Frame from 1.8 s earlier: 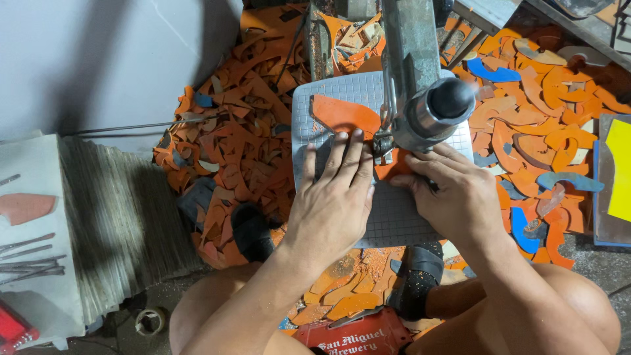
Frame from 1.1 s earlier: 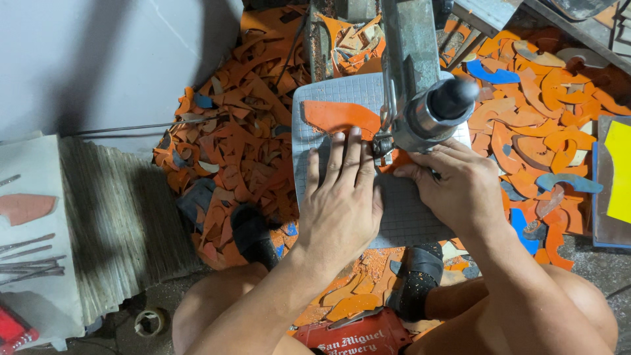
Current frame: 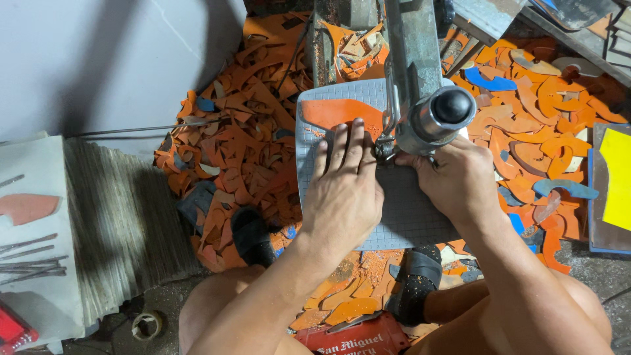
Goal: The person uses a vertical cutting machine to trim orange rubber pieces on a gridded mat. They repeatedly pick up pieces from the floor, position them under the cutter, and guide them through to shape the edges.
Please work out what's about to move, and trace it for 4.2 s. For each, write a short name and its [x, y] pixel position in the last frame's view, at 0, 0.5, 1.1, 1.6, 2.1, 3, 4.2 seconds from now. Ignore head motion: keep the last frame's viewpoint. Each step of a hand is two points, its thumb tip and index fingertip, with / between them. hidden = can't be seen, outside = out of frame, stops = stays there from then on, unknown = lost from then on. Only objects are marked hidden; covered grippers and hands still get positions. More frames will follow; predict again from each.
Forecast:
curved orange rubber piece: [361, 112] [374, 85] hidden hidden hidden hidden hidden
left hand: [370, 176]/[360, 138] [350, 165]/[356, 129] [290, 159]/[265, 132] [295, 176]/[272, 151] [301, 188]/[276, 162] [303, 194]/[279, 164] [361, 231]/[355, 196]
right hand: [415, 159]/[406, 152] [453, 113]/[466, 101] [365, 248]/[366, 230] [355, 266]/[343, 254] [356, 274]/[343, 256] [354, 236]/[346, 219] [435, 226]/[425, 204]

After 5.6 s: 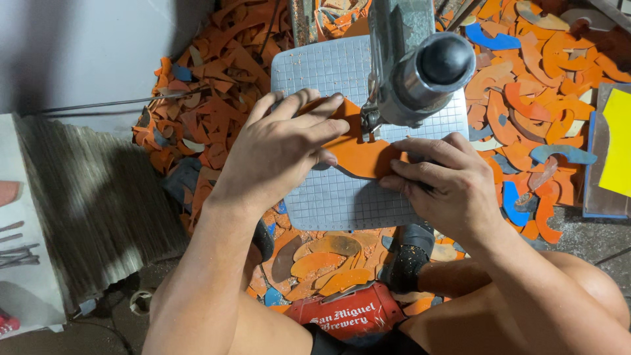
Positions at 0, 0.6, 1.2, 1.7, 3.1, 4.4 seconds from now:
curved orange rubber piece: [359, 155] [367, 154] [377, 150] [381, 143] [364, 146] [357, 120]
left hand: [333, 153]/[341, 123] [344, 166]/[341, 134] [362, 169]/[346, 138] [372, 163]/[351, 134] [362, 195]/[354, 158] [381, 195]/[359, 150]
right hand: [389, 184]/[393, 165] [409, 162]/[419, 143] [425, 134]/[435, 124] [427, 110]/[434, 99] [392, 155]/[397, 128] [392, 128]/[395, 117]

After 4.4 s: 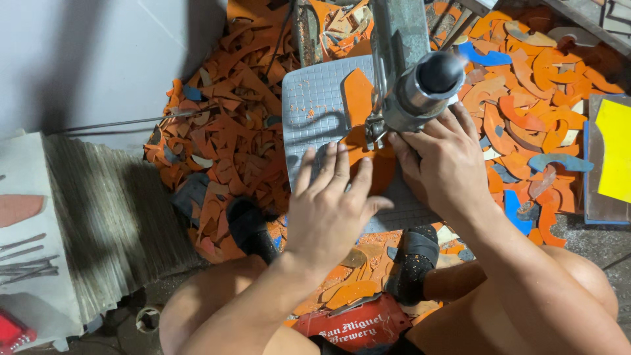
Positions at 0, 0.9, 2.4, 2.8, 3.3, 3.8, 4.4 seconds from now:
curved orange rubber piece: [362, 133] [364, 130] [360, 114] [360, 112] [357, 109] stops
left hand: [386, 203]/[364, 161] [358, 176]/[352, 165] [370, 162]/[355, 154] [370, 158]/[355, 150] [370, 152]/[356, 147] [374, 156]/[356, 145] [366, 152]/[354, 135]
right hand: [395, 140]/[397, 129] [399, 197]/[397, 164] [403, 168]/[420, 154] [405, 161]/[420, 151] [406, 153]/[420, 144] [404, 144]/[421, 137] [395, 194]/[404, 149]

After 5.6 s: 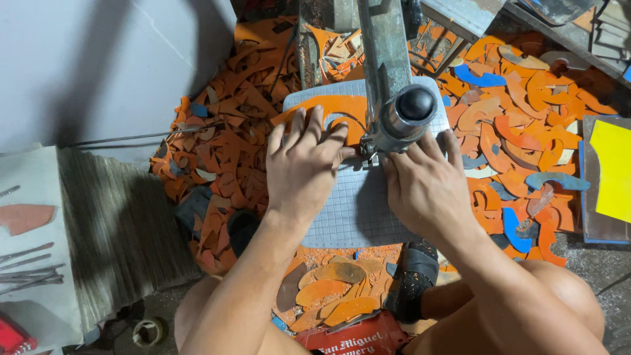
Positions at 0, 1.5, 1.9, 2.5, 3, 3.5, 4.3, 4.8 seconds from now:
curved orange rubber piece: hidden hidden hidden [336, 273] [351, 187] [359, 179] [364, 178] [368, 175]
left hand: [353, 149]/[344, 128] [263, 150]/[243, 133] [283, 159]/[259, 136] [276, 160]/[267, 156] [326, 202]/[319, 178] [337, 192]/[330, 172] [339, 185]/[334, 163] [345, 190]/[336, 162]
right hand: [392, 168]/[392, 157] [388, 223]/[392, 207] [386, 245]/[377, 228] [402, 283]/[384, 273] [420, 222]/[396, 205] [412, 206]/[394, 190] [401, 193]/[400, 179] [410, 177]/[413, 167]

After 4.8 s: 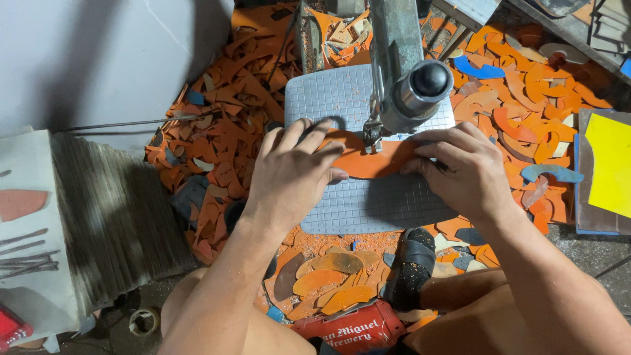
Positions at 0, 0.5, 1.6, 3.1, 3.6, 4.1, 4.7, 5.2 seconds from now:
curved orange rubber piece: [370, 162] [373, 160] [367, 165] [368, 156] [363, 136] [369, 136] [364, 134] [362, 126]
left hand: [347, 177]/[337, 149] [359, 184]/[348, 159] [347, 196]/[347, 164] [370, 199]/[366, 169] [384, 201]/[370, 166] [343, 198]/[346, 162] [351, 199]/[353, 168] [355, 197]/[355, 165]
right hand: [413, 165]/[416, 154] [423, 143]/[428, 130] [404, 169]/[408, 156] [400, 170]/[396, 141] [402, 162]/[396, 139] [372, 203]/[391, 185] [385, 195]/[397, 183] [393, 189]/[398, 172]

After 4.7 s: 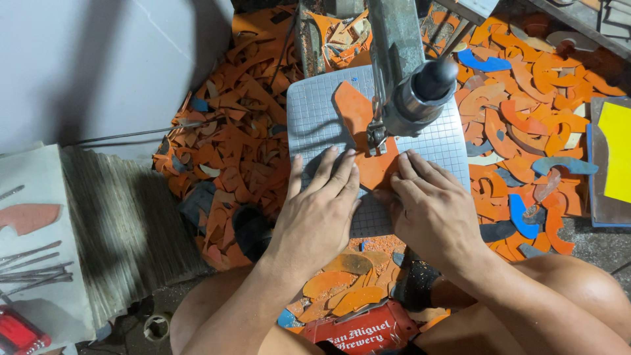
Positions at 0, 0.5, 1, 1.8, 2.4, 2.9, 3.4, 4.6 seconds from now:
curved orange rubber piece: [363, 133] [360, 125] [360, 120] [356, 115] [355, 113] [354, 111] [353, 109] [358, 80]
left hand: [353, 199]/[354, 168] [356, 197]/[356, 165] [351, 196]/[357, 163] [358, 188]/[360, 155] [363, 182]/[358, 150] [360, 178]/[357, 149] [359, 173]/[358, 146] [334, 135]/[352, 123]
right hand: [387, 194]/[398, 182] [395, 187]/[399, 171] [404, 178]/[402, 162] [406, 165]/[402, 147] [401, 152]/[414, 140] [407, 147]/[405, 137] [413, 139]/[408, 129] [438, 82]/[431, 54]

